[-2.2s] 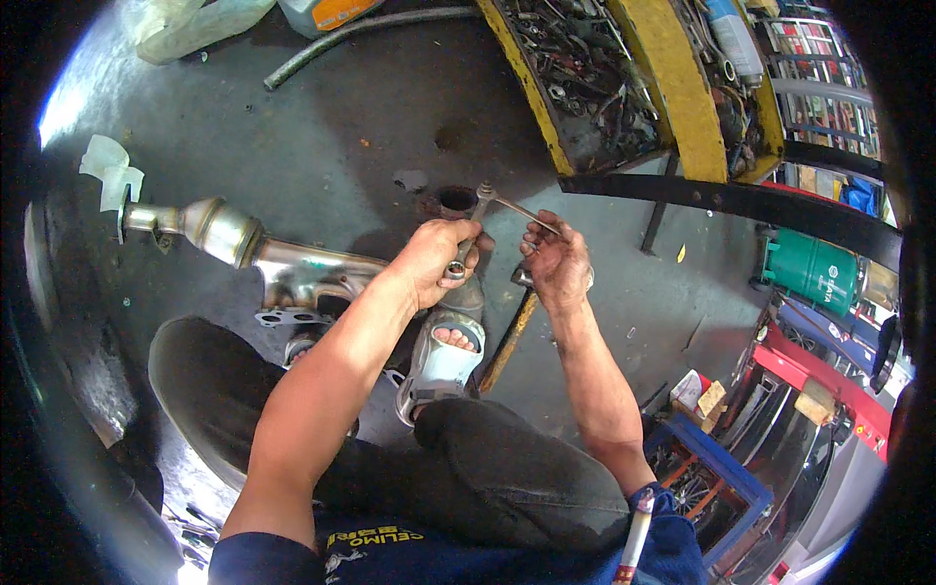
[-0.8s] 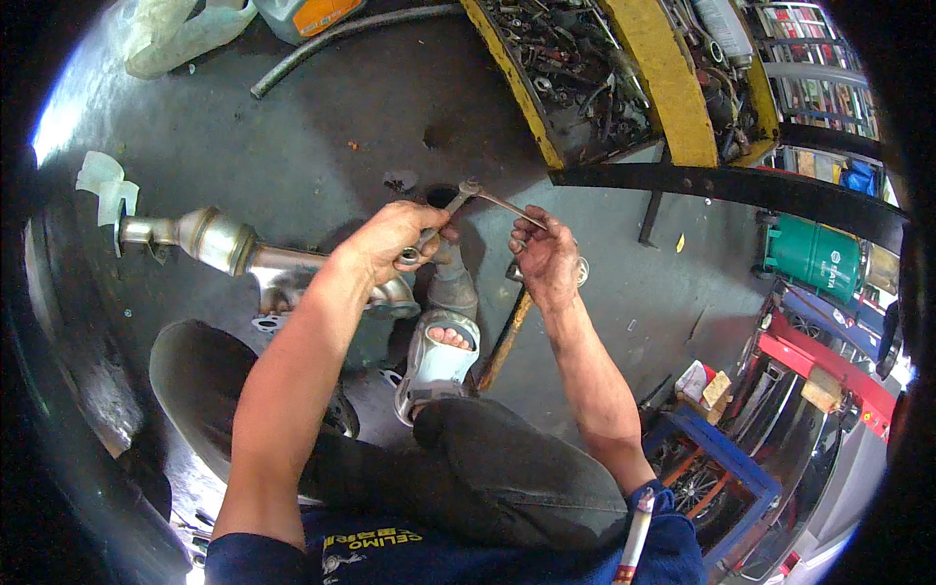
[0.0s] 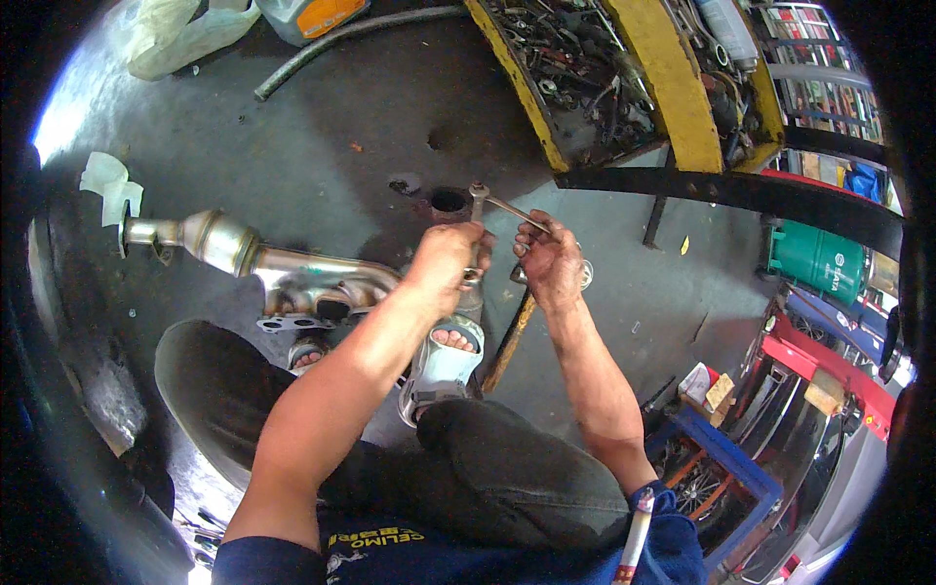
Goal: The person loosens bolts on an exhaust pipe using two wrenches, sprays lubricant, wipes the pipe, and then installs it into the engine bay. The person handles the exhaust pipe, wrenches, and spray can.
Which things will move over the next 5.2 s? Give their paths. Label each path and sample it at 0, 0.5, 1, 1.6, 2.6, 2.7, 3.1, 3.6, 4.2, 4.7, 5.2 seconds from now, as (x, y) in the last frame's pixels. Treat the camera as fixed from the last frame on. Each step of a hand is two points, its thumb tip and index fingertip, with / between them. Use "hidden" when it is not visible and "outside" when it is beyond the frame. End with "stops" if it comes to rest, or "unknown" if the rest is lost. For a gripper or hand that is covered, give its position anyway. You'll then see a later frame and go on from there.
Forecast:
bright silver combination wrench: (475, 233) (511, 232) (429, 204) (438, 191) (399, 167) (409, 198) (501, 252) (448, 262) (459, 247) (506, 227) (538, 206)
tarnished combination wrench: (519, 214) (519, 212) (516, 210) (517, 210) (517, 207) (515, 208) (525, 218) (509, 236) (487, 243) (489, 235) (492, 236)
left hand: (477, 220)/(490, 240) (515, 219)/(530, 230) (446, 196)/(437, 212) (439, 185)/(420, 201) (397, 175)/(383, 185) (415, 204)/(411, 224) (512, 253)/(521, 266) (457, 264)/(468, 279) (464, 251)/(470, 256) (505, 227)/(520, 234) (500, 244)/(501, 238)
right hand: (555, 223)/(533, 215) (559, 221)/(535, 214) (556, 223)/(536, 214) (558, 223)/(537, 214) (555, 211)/(535, 206) (553, 215)/(535, 211) (569, 229)/(544, 220) (535, 260)/(524, 246) (471, 264)/(490, 235) (509, 246)/(497, 242) (548, 217)/(551, 211)

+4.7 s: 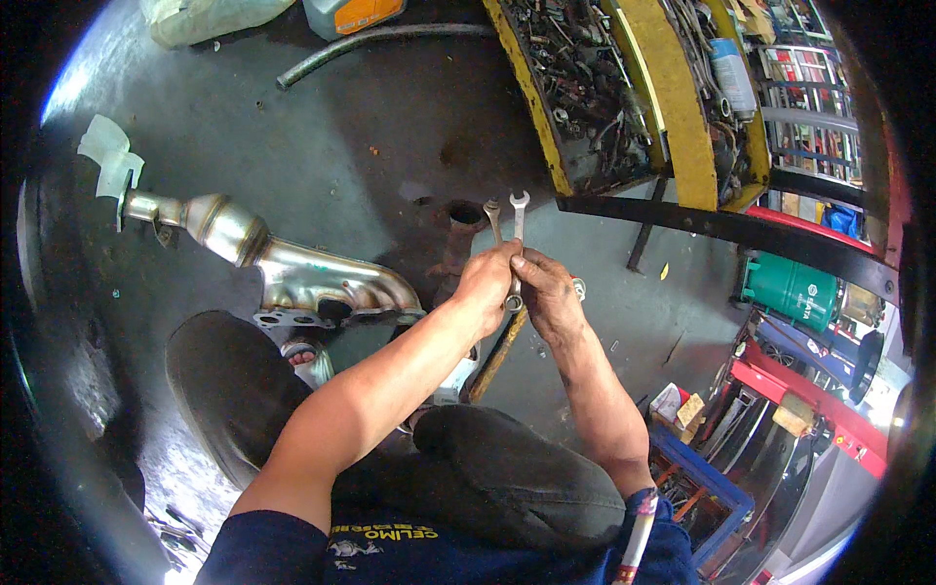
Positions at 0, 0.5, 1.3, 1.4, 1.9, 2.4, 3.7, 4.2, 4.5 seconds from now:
bright silver combination wrench: (518, 243) (543, 226) (536, 226) (531, 221) (511, 221) stops
tarnished combination wrench: (500, 249) (501, 250) (508, 244) (512, 242) (518, 235) (517, 231) (517, 219) (518, 230) (519, 229)
rusty exhaust pipe: (455, 262) (455, 262) (455, 262) (455, 262) (455, 262) (455, 262) (455, 262) (462, 280) (466, 283)
left hand: (515, 242)/(528, 250) (509, 258)/(509, 253) (521, 237)/(530, 238) (527, 232)/(539, 232) (529, 219)/(547, 227) (539, 208)/(547, 234) (523, 203)/(547, 234) (491, 248)/(468, 231) (494, 242)/(484, 223)
right hand: (520, 260)/(507, 256) (553, 237)/(554, 232) (526, 270)/(555, 231) (527, 293)/(564, 222) (517, 315)/(547, 220) (526, 299)/(569, 233) (521, 278)/(553, 241) (529, 260)/(538, 236) (530, 260)/(534, 235)

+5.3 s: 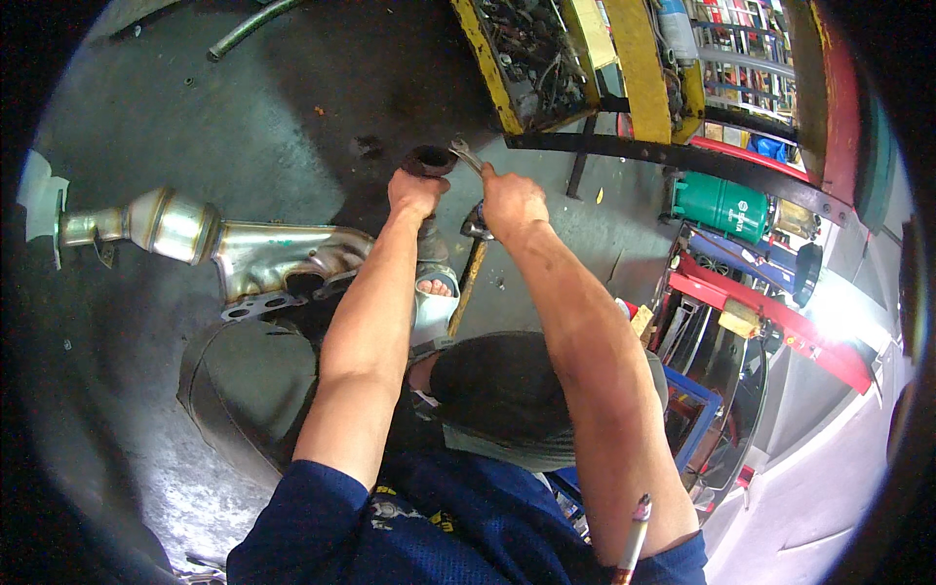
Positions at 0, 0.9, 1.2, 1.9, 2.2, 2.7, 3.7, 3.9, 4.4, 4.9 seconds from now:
tarnished combination wrench: (480, 171) (477, 164) (457, 154) (399, 138) (334, 170) (462, 159) (445, 150) (403, 122) (476, 164) (373, 138)
left hand: (447, 184)/(435, 170) (435, 193)/(425, 179) (429, 203)/(400, 185) (409, 238)/(389, 221) (415, 245)/(398, 229) (417, 254)/(410, 240) (417, 275)/(409, 260) (404, 276)/(396, 261) (417, 271)/(408, 256) (406, 269)/(396, 254)
right hand: (494, 196)/(486, 171) (491, 177)/(495, 171) (462, 144)/(467, 142) (391, 134)/(366, 126) (340, 195)/(334, 173) (493, 140)/(473, 145) (462, 124)/(446, 130) (377, 122)/(388, 124) (501, 157)/(482, 160) (368, 153)/(376, 144)

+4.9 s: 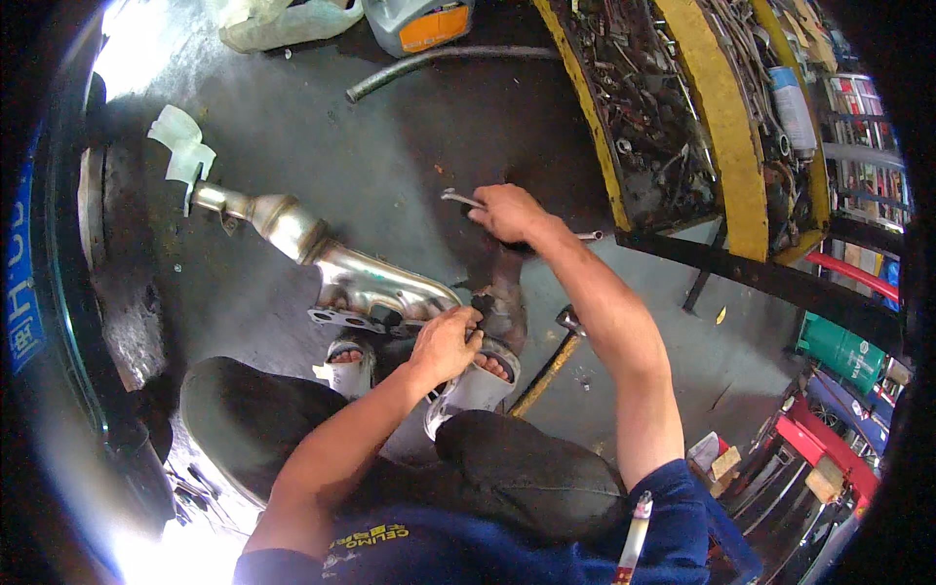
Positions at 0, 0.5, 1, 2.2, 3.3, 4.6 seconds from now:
tarnished combination wrench: (480, 206) (564, 232) (461, 252) (555, 337) (536, 363) (536, 363)
blue and red spray can: (609, 321) (609, 321) (609, 321) (609, 321) (609, 321) (566, 312)
left hand: (478, 336)/(476, 320) (492, 347)/(490, 333) (485, 338)/(484, 325) (554, 226)/(530, 215) (557, 226)/(536, 211) (557, 235)/(542, 218)
right hand: (474, 219)/(486, 211) (588, 211)/(573, 216) (465, 253)/(473, 248) (576, 303)/(560, 325) (579, 336)/(616, 343) (565, 307)/(606, 273)

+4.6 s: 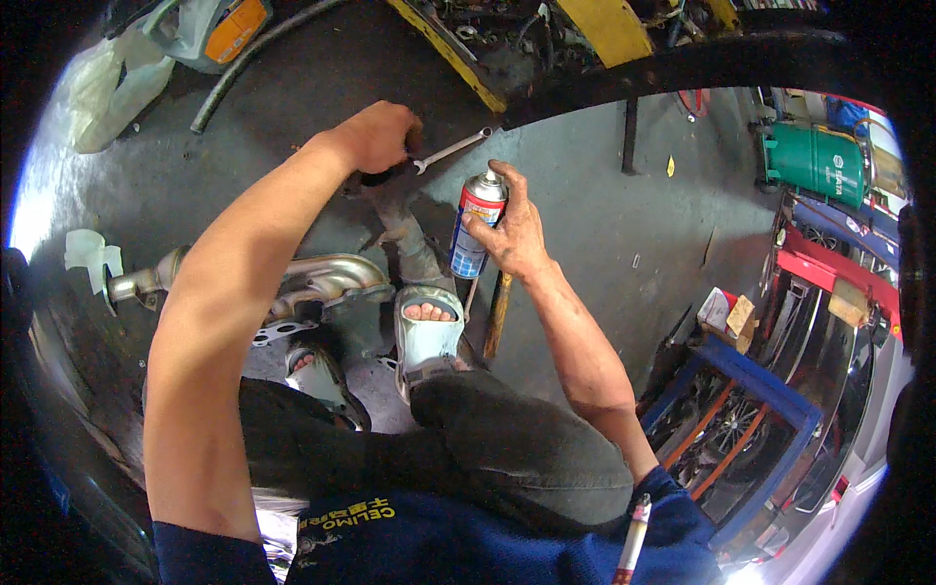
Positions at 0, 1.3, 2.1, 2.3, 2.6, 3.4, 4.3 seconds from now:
blue and red spray can: (477, 224) (456, 218) (381, 233) (382, 234) (470, 204) (549, 197) (549, 197)
stud bolt with nuts: (412, 156) (376, 127) (326, 163) (327, 165) (294, 164) (85, 296) (118, 259)
left hand: (425, 151)/(407, 142) (395, 132)/(383, 129) (334, 185)/(321, 167) (336, 188)/(321, 168) (304, 181)/(292, 158) (86, 296)/(83, 296) (116, 258)/(114, 256)
right hand: (469, 220)/(498, 165) (440, 218)/(469, 151) (359, 229)/(361, 150) (359, 231)/(362, 150) (459, 196)/(496, 135) (595, 173)/(630, 153) (476, 225)/(474, 171)

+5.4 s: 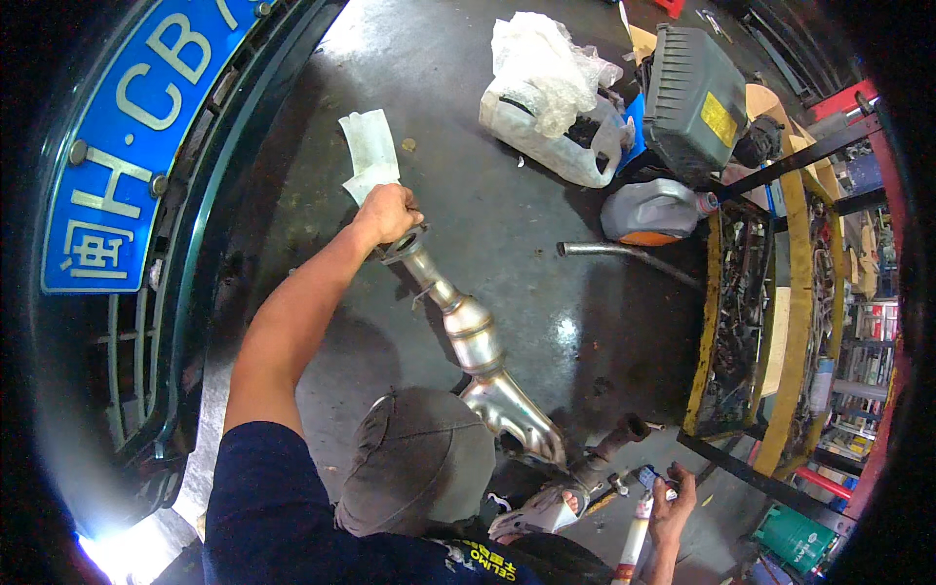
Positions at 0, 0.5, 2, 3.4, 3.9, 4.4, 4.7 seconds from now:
left hand: (419, 218)/(413, 208) (423, 221)/(420, 209) (421, 214)/(410, 218) (426, 208)/(409, 214) (403, 205)/(393, 208) (411, 202)/(397, 211) (417, 199)/(400, 203)
right hand: (659, 483)/(674, 468) (657, 481)/(671, 467) (640, 476)/(653, 461) (633, 477)/(646, 461) (626, 479)/(639, 465) stops

